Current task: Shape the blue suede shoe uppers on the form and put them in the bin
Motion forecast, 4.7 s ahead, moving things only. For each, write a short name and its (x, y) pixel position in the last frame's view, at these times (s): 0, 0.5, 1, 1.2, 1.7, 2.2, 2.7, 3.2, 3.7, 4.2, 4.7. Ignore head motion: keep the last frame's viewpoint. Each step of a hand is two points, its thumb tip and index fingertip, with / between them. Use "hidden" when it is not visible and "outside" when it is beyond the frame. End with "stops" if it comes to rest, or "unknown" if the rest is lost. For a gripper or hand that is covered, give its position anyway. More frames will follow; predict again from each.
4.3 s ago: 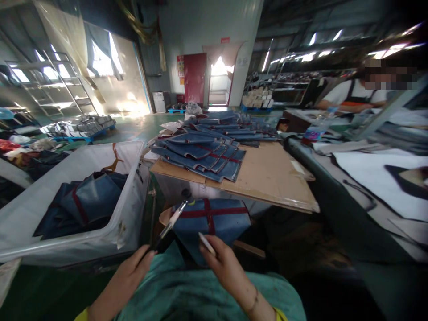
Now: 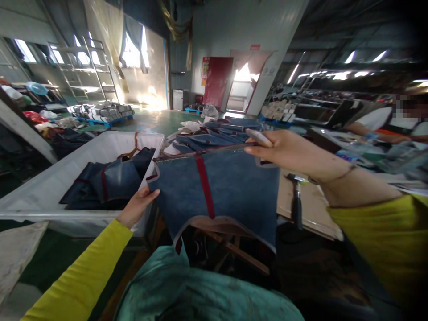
small white scraper tool: (259, 138) (248, 104) (273, 197) (278, 215) (265, 259) (277, 239) (276, 251) (272, 222) (246, 221) (234, 221) (231, 221)
blue suede upper with red stripe: (214, 189) (210, 169) (227, 236) (227, 234) (223, 226) (227, 228) (225, 223) (223, 219) (223, 218) (227, 227) (226, 229)
left hand: (160, 190)/(162, 183) (149, 182)/(149, 181) (188, 232)/(189, 225) (182, 204)/(183, 200) (252, 229)/(260, 223) (250, 226)/(254, 221) (270, 236)/(272, 227) (263, 234)/(264, 225) (243, 228)/(246, 222) (221, 233)/(226, 220) (221, 233)/(225, 221)
right hand: (245, 147)/(249, 147) (235, 123)/(245, 126) unknown

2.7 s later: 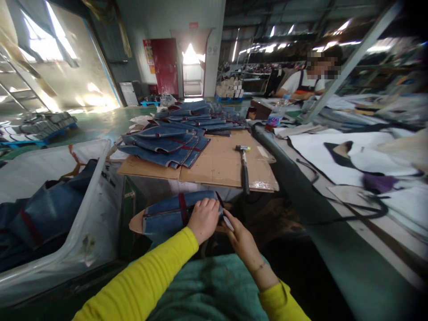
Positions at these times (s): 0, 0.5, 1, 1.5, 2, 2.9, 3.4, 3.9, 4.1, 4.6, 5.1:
small white scraper tool: (228, 223) (219, 199) (198, 206) (185, 211) (182, 213) (176, 207) (159, 215) (178, 208) (185, 205) (204, 198) (253, 179)
blue suede upper with red stripe: (179, 217) (175, 214) (175, 212) (179, 221) (177, 224) (176, 218) (176, 219) (169, 219) (173, 219) (177, 223) (180, 223)
left hand: (219, 212)/(220, 203) (212, 214)/(214, 203) (193, 216)/(197, 208) (172, 230)/(177, 214) (172, 230)/(176, 216) (172, 225)/(177, 212) (152, 230)/(160, 217) (128, 238)/(129, 222) (135, 236)/(137, 219) (147, 234)/(150, 219) (157, 228)/(163, 219)
right hand: (226, 224)/(224, 208) (222, 210)/(217, 198) (205, 217)/(199, 204) (191, 219)/(186, 208) (189, 218)/(183, 211) (182, 213)/(176, 207) (169, 223)/(159, 212) (134, 232)/(129, 222) (142, 228)/(136, 220) (205, 203)/(205, 192) (240, 186)/(240, 188)

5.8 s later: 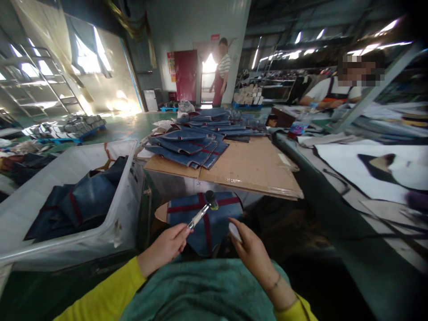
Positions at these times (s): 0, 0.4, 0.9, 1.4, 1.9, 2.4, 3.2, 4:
hammer with black handle: (194, 222) (195, 221) (181, 230) (182, 220) (177, 200) (185, 209) (212, 212) (210, 198)
small white scraper tool: (235, 232) (226, 248) (226, 249) (229, 262) (231, 256) (228, 258) (229, 259) (226, 232)
blue suede upper with red stripe: (205, 222) (205, 222) (205, 221) (206, 220) (204, 216) (206, 218) (205, 218) (203, 214)
left hand: (193, 225)/(195, 231) (193, 222)/(191, 230) (178, 241)/(178, 242) (175, 229)/(179, 217) (170, 224)/(174, 207) (179, 220)/(184, 207) (206, 220)/(209, 206) (212, 207)/(213, 199)
right hand: (232, 238)/(226, 222) (227, 249)/(219, 234) (230, 254)/(220, 239) (232, 267)/(222, 250) (233, 264)/(224, 248) (232, 263)/(222, 247) (232, 264)/(223, 249) (211, 230)/(211, 230)

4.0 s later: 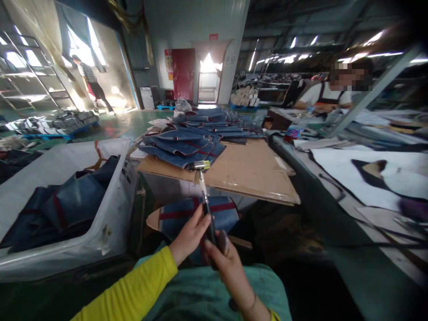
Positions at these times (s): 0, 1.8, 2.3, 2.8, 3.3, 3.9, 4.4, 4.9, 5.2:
hammer with black handle: (206, 203) (247, 172) stops
small white scraper tool: (223, 242) (203, 202) (204, 205) (204, 205) (206, 204) (342, 148) (281, 135) (231, 201) (233, 189)
blue suede upper with red stripe: (198, 221) hidden (88, 161) stops
blue suede upper with red stripe: hidden hidden (199, 159) (201, 152) (227, 141) (276, 99) (165, 153) (185, 226) (194, 240)
right hand: (206, 240)/(207, 239) (208, 204)/(203, 199) (207, 205)/(205, 202) (207, 206)/(205, 202) (208, 203)/(206, 200) (320, 147)/(318, 152) (252, 145)/(270, 156) (222, 206)/(229, 209) (224, 191)/(228, 196)

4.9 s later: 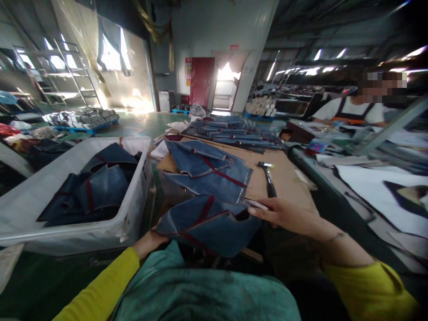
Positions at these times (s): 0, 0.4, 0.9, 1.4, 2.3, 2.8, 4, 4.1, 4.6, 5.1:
small white scraper tool: (257, 205) (253, 196) (261, 178) (276, 249) (265, 228) (260, 233) (249, 214) (238, 212) (224, 214) (220, 215)
blue suede upper with red stripe: (207, 225) (213, 239) (217, 229) (217, 224) (217, 225) (215, 224) (213, 221) (214, 221) (217, 226) (217, 227)
blue suede upper with red stripe: (217, 185) (217, 183) (229, 171) stops
left hand: (174, 236)/(176, 224) (172, 220)/(171, 203) (180, 219)/(183, 205) (181, 221)/(180, 202) (227, 255)/(232, 253) (239, 222)/(243, 211) (243, 222)/(245, 214) (237, 221)/(239, 214) (211, 226)/(215, 214) (213, 222)/(215, 216)
right hand: (248, 209)/(252, 213) (244, 197)/(247, 202) (259, 181)/(261, 179) (259, 246)/(260, 230) (256, 228)/(252, 225) (255, 233)/(253, 224) (251, 220)/(245, 211) (245, 221)/(239, 211) (227, 222)/(221, 212) (226, 219)/(220, 216)

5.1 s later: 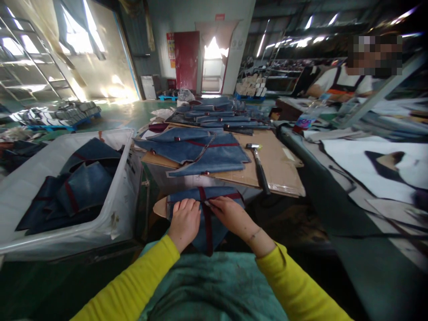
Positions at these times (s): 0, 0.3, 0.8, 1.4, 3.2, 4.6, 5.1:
hammer with black handle: (259, 167) (259, 167) (259, 167) (259, 167) hidden hidden (187, 220)
small white scraper tool: (207, 203) (206, 202) (209, 199) (209, 199) hidden (224, 257) (223, 258)
left hand: (199, 212)/(202, 205) (202, 210)/(206, 205) (206, 208)/(209, 199) (196, 211)/(200, 201) (170, 220)/(175, 212) unknown
right hand: (212, 206)/(207, 204) (211, 204)/(206, 204) (216, 205)/(208, 196) (218, 204)/(212, 195) unknown

